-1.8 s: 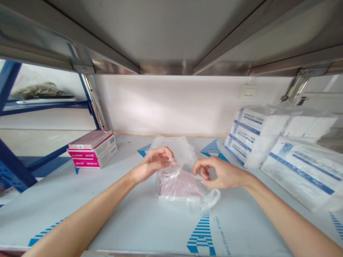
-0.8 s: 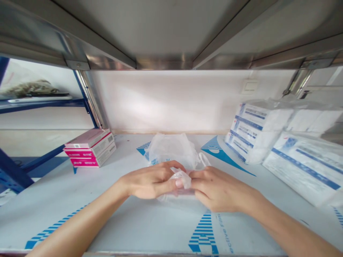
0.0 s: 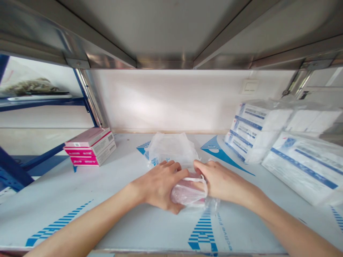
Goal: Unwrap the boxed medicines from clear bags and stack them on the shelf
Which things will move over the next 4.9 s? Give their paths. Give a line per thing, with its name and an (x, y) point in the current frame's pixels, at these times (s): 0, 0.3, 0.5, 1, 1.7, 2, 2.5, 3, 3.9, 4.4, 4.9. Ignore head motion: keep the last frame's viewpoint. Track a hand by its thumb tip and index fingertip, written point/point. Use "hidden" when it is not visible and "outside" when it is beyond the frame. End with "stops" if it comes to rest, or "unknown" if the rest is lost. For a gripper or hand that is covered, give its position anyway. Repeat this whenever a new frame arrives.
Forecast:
pink medicine box: (190, 191) (191, 185) (191, 184) (207, 163) (166, 154) (99, 145) (80, 134) (86, 132) stops
clear plastic bag: (193, 194) (193, 192) (192, 193) (183, 181) (182, 181) (182, 181) (182, 181) (182, 181) (192, 179) (201, 170) (220, 186)
left hand: (180, 209)/(194, 177) (183, 204)/(191, 174) (182, 208)/(184, 178) (177, 161)/(168, 176) (147, 132)/(154, 127) (65, 119)/(92, 126) (82, 144)/(64, 128) (85, 141)/(73, 128) (177, 123)/(178, 123) (180, 130)/(185, 134) (178, 161)/(179, 155)
right hand: (196, 181)/(199, 179) (197, 178)/(196, 169) (201, 176)/(192, 158) (215, 156)/(210, 149) (184, 152)/(191, 148) (108, 147)/(118, 130) (87, 133)/(91, 131) (96, 122)/(99, 122) (210, 141)/(207, 139) (220, 111)/(229, 122) (210, 133)/(211, 132)

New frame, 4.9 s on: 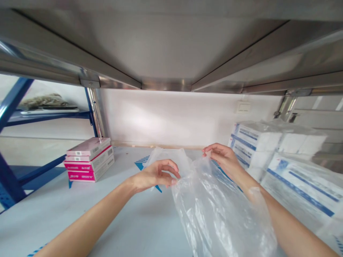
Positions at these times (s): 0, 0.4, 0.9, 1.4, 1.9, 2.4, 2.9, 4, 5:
clear plastic bag: (217, 211) (194, 207) (187, 220) (184, 220) (181, 194) (187, 172) (186, 169) (185, 171) (177, 168)
left hand: (176, 181)/(177, 174) (167, 175)/(169, 171) (165, 187)/(168, 183) (163, 179)/(152, 185) (162, 163)/(159, 156) (170, 166)/(163, 147) (172, 175)/(170, 167) (167, 174)/(166, 170) (161, 152)/(162, 143)
right hand: (207, 153)/(208, 152) (211, 162)/(211, 163) (219, 168)/(218, 169) (221, 176)/(222, 176) (230, 158)/(211, 163) (201, 178)/(202, 176) (211, 179)/(210, 173) (216, 183)/(210, 174) (185, 155)/(185, 138)

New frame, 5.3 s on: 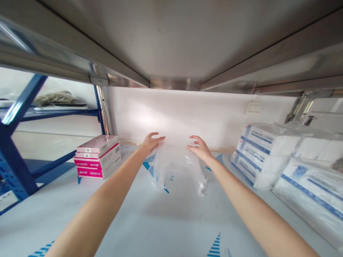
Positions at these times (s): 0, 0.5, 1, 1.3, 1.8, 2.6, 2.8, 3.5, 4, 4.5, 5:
clear plastic bag: (178, 161) (178, 169) (177, 166) (179, 164) (189, 170) (184, 162) stops
bundle of white and blue medicine boxes: (314, 198) (314, 198) (314, 198) (314, 198) (314, 198) outside outside (199, 183) (194, 194) (195, 200) (194, 200)
clear plastic bag: (316, 193) (316, 193) (316, 193) (316, 193) (316, 193) outside outside (201, 183) (194, 195) (199, 198) (201, 200)
left hand: (167, 138)/(161, 134) (172, 152)/(170, 147) (172, 156)/(170, 151) (166, 156)/(162, 152) (178, 159)/(177, 154) (274, 234)/(267, 217) (268, 218)/(266, 199) (171, 186)/(178, 175) (170, 181)/(179, 162) (186, 193)/(195, 186) (183, 194)/(194, 187)
right hand: (186, 146)/(189, 138) (177, 154)/(176, 149) (179, 157)/(181, 153) (194, 159)/(192, 155) (206, 171)/(201, 164) (336, 193)/outside (342, 197)/outside (209, 187)/(199, 161) (205, 205)/(195, 176) (203, 186)/(194, 169) (210, 183)/(200, 172)

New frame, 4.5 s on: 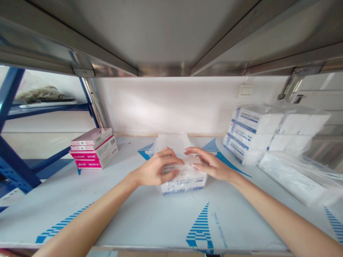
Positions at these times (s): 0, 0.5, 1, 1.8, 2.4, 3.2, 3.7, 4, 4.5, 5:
bundle of white and blue medicine boxes: (184, 176) (183, 177) (183, 177) (183, 177) (183, 177) (184, 175) (180, 175) (183, 168) (215, 127) (218, 138)
clear plastic bag: (184, 173) (185, 172) (183, 173) (183, 174) (177, 181) (194, 179) (184, 185) (186, 188) (185, 175) (183, 179)
left hand: (177, 172)/(185, 166) (174, 173)/(184, 167) (176, 174)/(181, 165) (172, 178)/(177, 175) (168, 179)/(172, 179) (177, 184)/(175, 164) (168, 189)/(167, 168) (170, 191)/(172, 164) (169, 183)/(172, 162) (169, 147)/(176, 128)
right hand: (193, 165)/(185, 152) (199, 162)/(190, 154) (202, 165)/(192, 168) (196, 182)/(201, 185) (196, 178)/(190, 184) (206, 182)/(195, 157) (184, 187)/(177, 164) (190, 178)/(186, 152) (228, 124)/(215, 122) (224, 124)/(215, 126)

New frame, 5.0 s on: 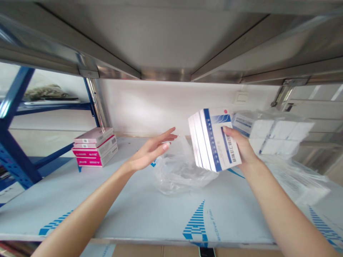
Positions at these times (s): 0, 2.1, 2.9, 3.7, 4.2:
bundle of white and blue medicine boxes: (214, 140) (109, 152) (117, 150) stops
clear plastic bag: (181, 173) (181, 173) (190, 165) (181, 168) (195, 157)
left hand: (170, 146)/(176, 130) (86, 151)/(87, 137) (171, 147)/(170, 147) (170, 150)/(178, 153) (180, 160)/(176, 135)
right hand: (220, 128)/(212, 129) (110, 146)/(117, 138) (206, 154)/(195, 139) (174, 186)/(176, 174) (209, 139)/(216, 132)

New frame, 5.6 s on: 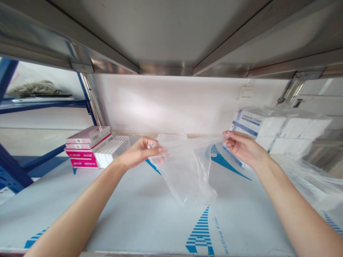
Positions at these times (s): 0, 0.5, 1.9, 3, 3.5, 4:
clear plastic bag: (188, 166) (175, 167) (179, 154) (178, 149) (175, 145) (181, 170)
left hand: (166, 150)/(161, 159) (160, 139)/(154, 131) (171, 155)/(166, 129) (152, 143)/(155, 141) (148, 142)/(150, 135) (154, 137)/(153, 149)
right hand: (226, 135)/(226, 134) (214, 144)/(215, 142) (199, 151)/(191, 154) (204, 155)/(203, 139) (212, 150)/(208, 141) (205, 148)/(201, 141)

